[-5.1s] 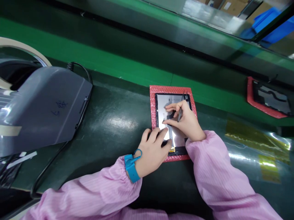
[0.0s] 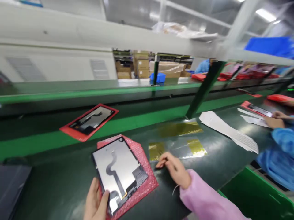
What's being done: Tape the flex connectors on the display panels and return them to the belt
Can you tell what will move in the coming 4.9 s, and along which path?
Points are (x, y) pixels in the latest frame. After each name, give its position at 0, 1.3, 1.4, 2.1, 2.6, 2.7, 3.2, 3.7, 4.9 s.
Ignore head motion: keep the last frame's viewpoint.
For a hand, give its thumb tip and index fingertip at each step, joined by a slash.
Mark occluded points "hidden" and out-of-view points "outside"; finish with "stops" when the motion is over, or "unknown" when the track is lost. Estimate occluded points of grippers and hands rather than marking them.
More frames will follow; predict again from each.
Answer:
black tweezers: (169, 163) (189, 168) (189, 168) (187, 166) (189, 167) (189, 167) (184, 167) (158, 187) (146, 197)
small yellow tape piece: hidden hidden hidden hidden hidden (172, 167) (166, 168) (136, 195) (122, 200)
left hand: (104, 188)/(94, 179) (165, 186)/(168, 175) (165, 187)/(167, 174) (166, 187)/(168, 174) (166, 191)/(167, 176) (167, 190)/(168, 176) (167, 191)/(168, 177) outside/(135, 214) (120, 214)/(125, 199)
right hand: (165, 160)/(158, 163) (177, 163)/(183, 170) (177, 164)/(183, 170) (177, 162)/(184, 168) (178, 166)/(182, 168) (177, 165)/(182, 168) (176, 164)/(180, 169) (146, 186)/(151, 192) (133, 196)/(138, 200)

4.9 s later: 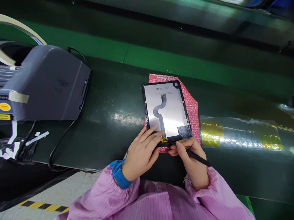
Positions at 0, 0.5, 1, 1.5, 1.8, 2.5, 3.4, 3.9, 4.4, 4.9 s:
black tweezers: (192, 154) (192, 154) (202, 158) (201, 157) (209, 146) (170, 111) (164, 102) (196, 97) (184, 88) (200, 78)
display panel on red bubble wrap: (168, 112) (168, 112) (168, 112) (168, 112) (168, 112) (168, 112) (168, 112) (168, 117) (160, 111) (199, 46)
white tape strip: (14, 131) (14, 131) (14, 131) (31, 131) (163, 137) (158, 118) (157, 114) (159, 108) (159, 108) hidden
small yellow tape piece: (164, 140) (165, 140) (159, 149) (159, 149) (159, 149) (159, 149) (159, 149) (159, 149) (159, 149) hidden
left hand: (157, 147)/(165, 139) (156, 147)/(165, 143) (137, 147)/(146, 130) (30, 134)/(37, 139) (146, 148)/(152, 143) (161, 145)/(165, 135) (164, 146)/(165, 134) (166, 148)/(165, 134) (161, 143)/(162, 129) (161, 143)/(161, 129)
right hand: (176, 143)/(179, 149) (176, 143)/(180, 148) (188, 146)/(189, 149) (187, 147)/(187, 148) (190, 142)/(192, 137) (156, 118)/(167, 110) (151, 111)/(162, 101) (185, 96)/(196, 97) (170, 93)/(182, 87) (189, 71)/(202, 75)

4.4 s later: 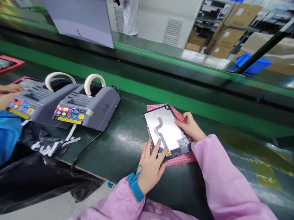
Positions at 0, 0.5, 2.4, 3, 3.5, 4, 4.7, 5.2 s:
black tweezers: (186, 119) (198, 113) (238, 163) (244, 160) (248, 158) (250, 130) (238, 112) (197, 129)
display panel on red bubble wrap: (167, 132) (194, 95) (182, 89) stops
display panel on red bubble wrap: hidden outside outside hidden hidden (279, 120) (252, 111) (190, 106)
white tape strip: (71, 132) (71, 132) (71, 132) (71, 135) (83, 131) (158, 132) (177, 95) (168, 87)
small yellow tape piece: hidden hidden (213, 154) (222, 151) (230, 148) hidden hidden hidden
left hand: (165, 162)/(167, 149) (165, 162)/(167, 149) (194, 180)/(202, 171) (65, 138)/(81, 141) (82, 131)/(83, 143) (147, 141)/(148, 135) (187, 118)/(179, 102) (179, 105)/(162, 94)
right hand: (175, 120)/(185, 117) (189, 107)/(199, 111) (229, 154)/(230, 163) unknown

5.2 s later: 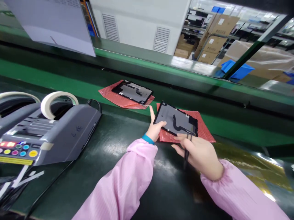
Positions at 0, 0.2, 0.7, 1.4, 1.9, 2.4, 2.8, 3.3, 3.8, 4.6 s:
black tweezers: (187, 152) (214, 165) (221, 209) (185, 167) (179, 165) (180, 165) (180, 166) (180, 166) (192, 164) (165, 134)
display panel on red bubble wrap: (179, 122) (174, 134) (162, 139) stops
white tape strip: (154, 101) (151, 98) (138, 97) (154, 140) (158, 141) (156, 136) (156, 137) (157, 138) (165, 145) (153, 137)
left hand: (167, 121)/(149, 108) (162, 123)/(158, 104) (147, 110)/(140, 100) (143, 158)/(150, 145) (145, 161)/(152, 144) (145, 159)/(151, 141) (145, 159)/(151, 141) (145, 161)/(152, 143) (149, 164)/(160, 148) (138, 145)/(146, 134)
right hand: (176, 146)/(178, 145) (201, 153)/(203, 156) (207, 195)/(199, 186) (172, 159)/(176, 166) (167, 161)/(172, 166) (166, 161)/(171, 165) (165, 162)/(171, 166) (166, 161)/(171, 166) (180, 155)/(180, 156) (153, 137)/(165, 134)

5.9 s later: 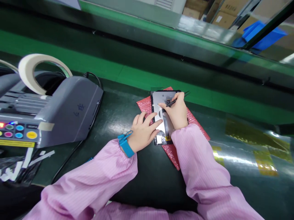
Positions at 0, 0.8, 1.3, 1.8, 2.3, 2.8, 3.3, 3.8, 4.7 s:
black tweezers: (177, 100) (209, 103) (191, 144) (258, 166) (245, 158) (255, 163) (245, 160) (251, 166) (246, 159)
display panel on red bubble wrap: (168, 119) (195, 98) (210, 86) stops
left hand: (158, 130)/(162, 122) (152, 124)/(155, 113) (154, 126)/(159, 119) (197, 164)/(207, 157) (200, 165)/(208, 157) (199, 165)/(207, 156) (195, 161)/(202, 153) (194, 159)/(201, 151) (191, 158)/(198, 152)
right hand: (162, 103)/(175, 100) (200, 96)/(205, 102) (182, 142)/(183, 142) (249, 156)/(245, 158) (233, 150)/(230, 152) (245, 153)/(239, 157) (232, 151)/(228, 153) (240, 154)/(236, 156) (234, 150)/(230, 152)

